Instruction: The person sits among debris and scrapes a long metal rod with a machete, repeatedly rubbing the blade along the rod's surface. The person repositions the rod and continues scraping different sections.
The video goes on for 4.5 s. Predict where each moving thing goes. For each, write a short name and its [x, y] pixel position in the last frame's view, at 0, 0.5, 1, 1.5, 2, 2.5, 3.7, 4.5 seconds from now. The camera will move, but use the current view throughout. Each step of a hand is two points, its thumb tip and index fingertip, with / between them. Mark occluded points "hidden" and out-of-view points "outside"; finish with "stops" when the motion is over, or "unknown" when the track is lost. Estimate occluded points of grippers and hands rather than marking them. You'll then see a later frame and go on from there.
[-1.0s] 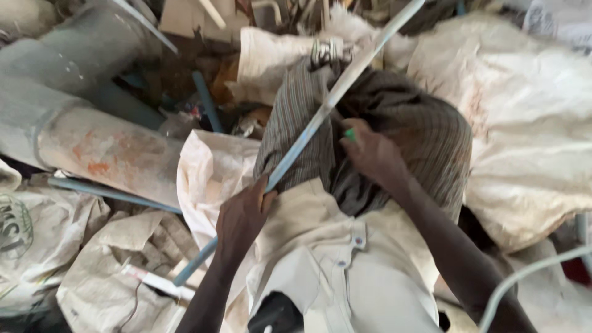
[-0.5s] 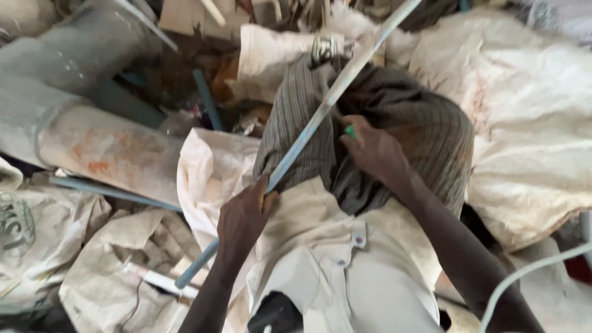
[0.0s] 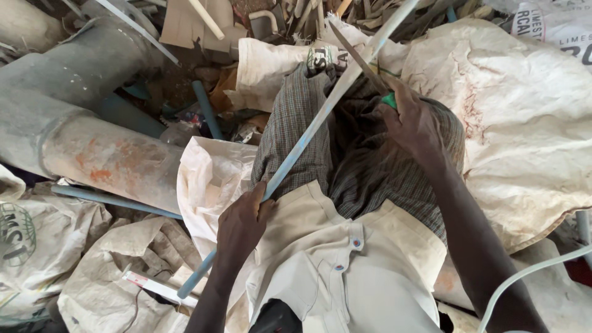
green-handled machete knife: [369, 73] [337, 100] [334, 100] [350, 73] [371, 59] [348, 83] [334, 97] [334, 92]
left hand: [273, 202]/[264, 182] [277, 205]/[269, 184] [277, 202]/[269, 180] [277, 201]/[270, 181] [276, 202]/[269, 181] [277, 200]/[270, 178] [278, 200]/[277, 196] [279, 203]/[273, 187]
right hand: [384, 107]/[390, 78] [355, 121]/[359, 100] [348, 120]/[353, 94] [363, 95]/[367, 70] [375, 89]/[381, 65] [363, 105]/[364, 83] [351, 111]/[355, 84] [348, 109]/[352, 82]

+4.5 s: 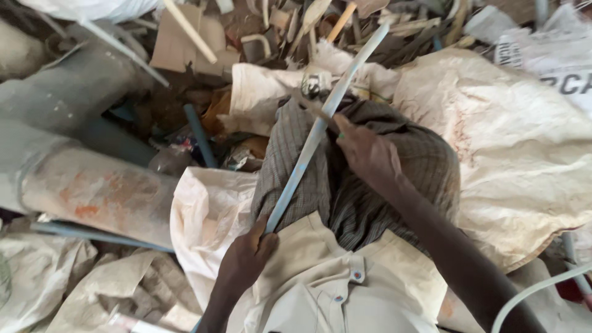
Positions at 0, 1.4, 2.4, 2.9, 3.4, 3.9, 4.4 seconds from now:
long pale blue rod: [294, 179] [305, 163] [305, 164] [301, 164] [302, 174] [300, 169] [296, 166]
green-handled machete knife: [327, 120] [332, 128] [336, 119] [354, 88] [350, 101] [336, 124] [316, 162]
left hand: [274, 234]/[267, 215] [276, 230]/[269, 209] [270, 230]/[277, 221] [267, 232]/[278, 235] [259, 236]/[264, 247] [268, 235]/[270, 244] [267, 227]/[274, 233]
right hand: [342, 138]/[345, 111] [341, 154]/[343, 129] [353, 137]/[354, 120] [357, 105]/[364, 82] [348, 115]/[354, 87] [338, 143]/[344, 138] [332, 175]/[319, 164]

